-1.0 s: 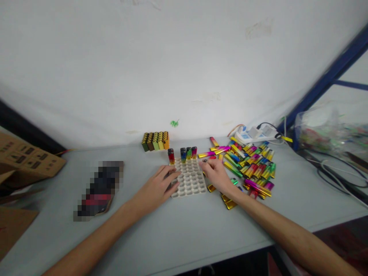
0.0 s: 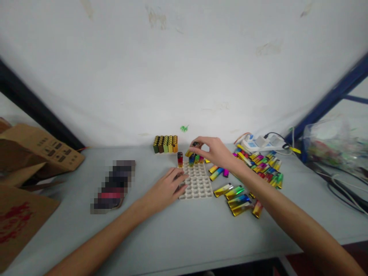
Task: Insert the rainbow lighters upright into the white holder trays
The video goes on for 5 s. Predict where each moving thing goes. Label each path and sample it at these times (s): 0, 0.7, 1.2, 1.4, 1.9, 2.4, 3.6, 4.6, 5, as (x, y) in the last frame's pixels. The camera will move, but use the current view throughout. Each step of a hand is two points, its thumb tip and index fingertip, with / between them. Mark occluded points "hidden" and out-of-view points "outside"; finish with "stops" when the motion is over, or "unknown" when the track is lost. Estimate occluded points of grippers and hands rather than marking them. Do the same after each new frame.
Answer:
silver-gold lighter: (192, 150) (188, 158) stops
pink-gold lighter: (214, 159) (214, 159) (214, 159) (214, 159) (219, 151) (225, 156) (213, 159) (204, 160) (203, 159)
right hand: (190, 150)/(192, 151) (186, 162)/(183, 160) (219, 150)/(217, 148) (219, 160)/(215, 156) (221, 155)/(221, 153) (224, 151)/(220, 150) (210, 158)/(210, 163) (204, 161)/(209, 161) (204, 161)/(200, 154)

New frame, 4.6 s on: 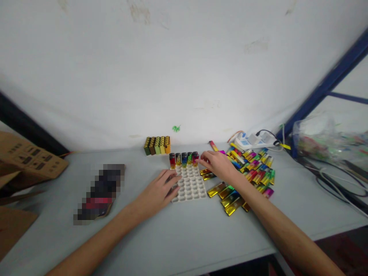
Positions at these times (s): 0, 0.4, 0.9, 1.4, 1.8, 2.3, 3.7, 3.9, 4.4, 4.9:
pink-gold lighter: (259, 199) (259, 199) (259, 199) (264, 199) (240, 171) (201, 161) (204, 160) (207, 163) (203, 163) (196, 162)
right hand: (197, 161)/(202, 161) (197, 161)/(193, 155) (252, 145)/(248, 144) (262, 205)/(258, 197) (234, 175)/(235, 172) (195, 162)/(198, 167) (201, 161)/(201, 162) (199, 163)/(202, 164) (198, 164)/(201, 163) (194, 167)/(200, 164)

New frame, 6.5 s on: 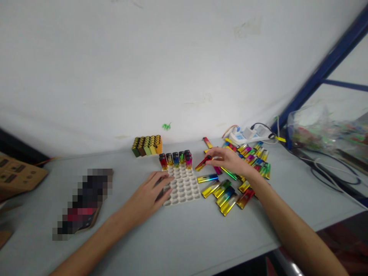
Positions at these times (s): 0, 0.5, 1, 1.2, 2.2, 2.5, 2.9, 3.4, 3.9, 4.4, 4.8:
red-gold lighter: (203, 163) (206, 158) (204, 157) (202, 155) (205, 161) (189, 162) (166, 165) stops
pink-gold lighter: (217, 169) (217, 169) (217, 169) (217, 169) (217, 169) (217, 169) (217, 169) (217, 169) (217, 169) (215, 160) (213, 155)
right hand: (207, 163)/(205, 159) (204, 156)/(199, 151) (203, 152)/(198, 154) (202, 151)/(200, 161) (196, 161)/(205, 169) (187, 165)/(189, 168) (162, 171)/(166, 170) (162, 172)/(172, 172) (216, 155)/(216, 155) (209, 161)/(215, 162) (209, 158)/(210, 155)

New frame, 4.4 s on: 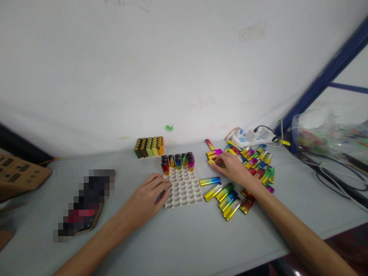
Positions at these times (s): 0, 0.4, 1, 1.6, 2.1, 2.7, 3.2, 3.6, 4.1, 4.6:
pink-gold lighter: (217, 163) (216, 157) (217, 160) (214, 159) (218, 164) (210, 160) (199, 167) (193, 166) stops
right hand: (212, 164)/(217, 165) (212, 160)/(212, 157) (211, 160)/(209, 157) (210, 160)/(210, 167) (210, 164)/(221, 172) (207, 163)/(207, 165) (195, 172)/(196, 171) (191, 172)/(197, 171) (228, 153)/(225, 152) (222, 152)/(220, 151)

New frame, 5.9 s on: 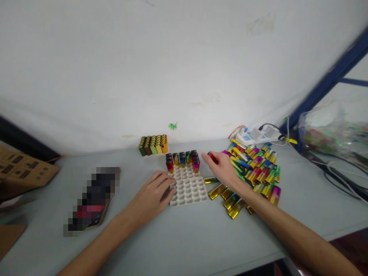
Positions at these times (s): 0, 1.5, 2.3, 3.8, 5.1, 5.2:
red-gold lighter: (213, 158) (171, 169) (171, 165) stops
blue-gold lighter: (238, 144) (238, 144) hidden (240, 143) (230, 147) (230, 147)
left hand: (175, 188)/(178, 185) (177, 194)/(176, 188) (175, 194)/(178, 186) (182, 199)/(182, 182) stops
right hand: (203, 154)/(213, 166) (170, 173)/(174, 173) (212, 149)/(216, 154) (238, 146)/(236, 143) (231, 153)/(235, 149) (232, 153)/(234, 147)

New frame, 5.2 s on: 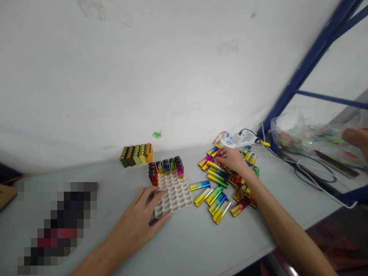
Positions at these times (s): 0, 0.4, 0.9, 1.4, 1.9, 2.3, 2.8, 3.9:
red-gold lighter: (221, 155) (215, 153) (197, 159) (195, 172) (190, 168) (169, 174) (159, 178) (158, 177)
right hand: (217, 158)/(219, 153) (211, 151)/(211, 150) (195, 158)/(196, 161) (191, 163)/(197, 179) (189, 158)/(184, 173) (161, 179)/(164, 177) (157, 181)/(159, 181) (206, 165)/(202, 161)

